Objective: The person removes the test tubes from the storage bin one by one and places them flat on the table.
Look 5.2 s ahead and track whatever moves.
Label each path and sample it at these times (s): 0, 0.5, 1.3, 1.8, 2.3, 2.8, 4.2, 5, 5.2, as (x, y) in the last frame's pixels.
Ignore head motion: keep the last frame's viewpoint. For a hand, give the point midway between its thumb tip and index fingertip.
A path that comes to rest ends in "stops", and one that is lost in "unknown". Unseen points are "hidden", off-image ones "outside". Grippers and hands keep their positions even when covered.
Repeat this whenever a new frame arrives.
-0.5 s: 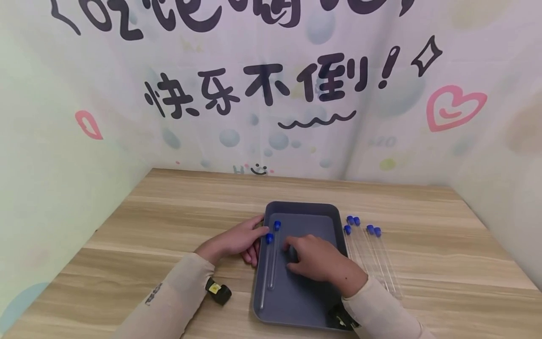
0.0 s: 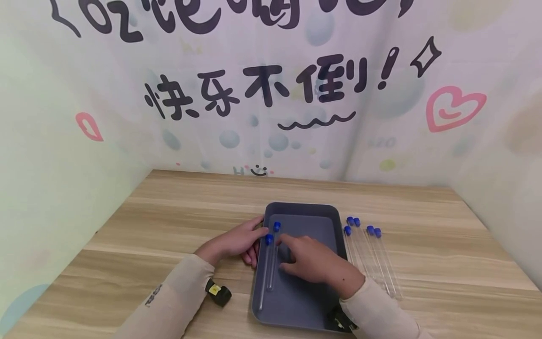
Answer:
clear test tube with blue cap: (274, 257) (279, 260) (291, 260) (292, 253) (294, 246) (296, 241) (308, 228) (335, 232) (337, 232)
right hand: (277, 255) (274, 261) (282, 263) (284, 256) (287, 250) (289, 247) (301, 234) (328, 237) (330, 238)

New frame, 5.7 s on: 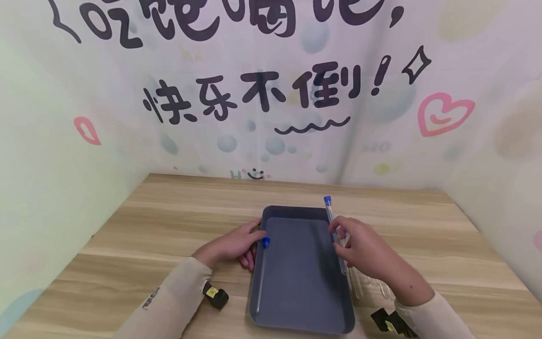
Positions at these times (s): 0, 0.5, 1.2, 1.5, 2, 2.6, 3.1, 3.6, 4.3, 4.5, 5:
clear test tube with blue cap: (336, 236) (339, 237) (339, 240) (340, 242) (340, 243) (338, 248) stops

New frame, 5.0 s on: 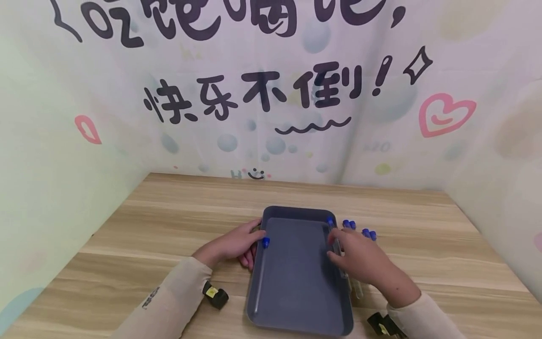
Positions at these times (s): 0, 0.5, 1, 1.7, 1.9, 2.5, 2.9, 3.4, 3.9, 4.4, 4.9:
clear test tube with blue cap: (338, 250) (323, 258) (323, 258) (323, 258) (323, 258) (322, 258) (324, 259) (323, 260) (318, 265) (319, 262) (323, 252)
right hand: (327, 249) (328, 251) (329, 248) (322, 247) (318, 250) (316, 258) (315, 262) (315, 264) (312, 269) (311, 268) (316, 258)

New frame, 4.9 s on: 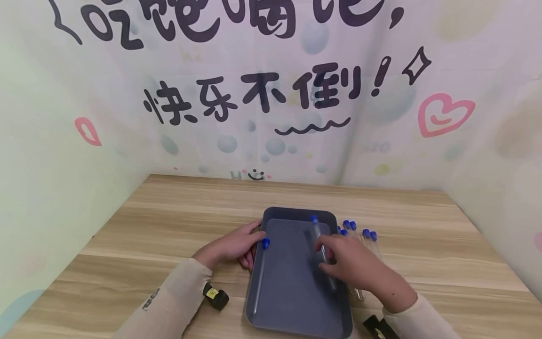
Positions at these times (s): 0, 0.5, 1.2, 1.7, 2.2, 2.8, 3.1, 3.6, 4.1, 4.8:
clear test tube with blue cap: (324, 252) (338, 242) (359, 246) (358, 254) stops
right hand: (316, 259) (331, 247) (347, 248) (351, 259) (349, 257) (347, 257) (348, 252) (324, 241) (286, 243) (265, 256)

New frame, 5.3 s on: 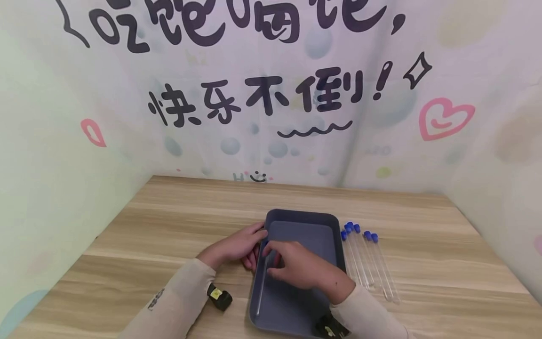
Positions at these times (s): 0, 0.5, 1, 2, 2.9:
clear test tube with blue cap: (263, 278) (263, 279) (274, 287) (283, 265) hidden
right hand: (264, 264) (264, 269) (268, 274) (276, 256) unknown

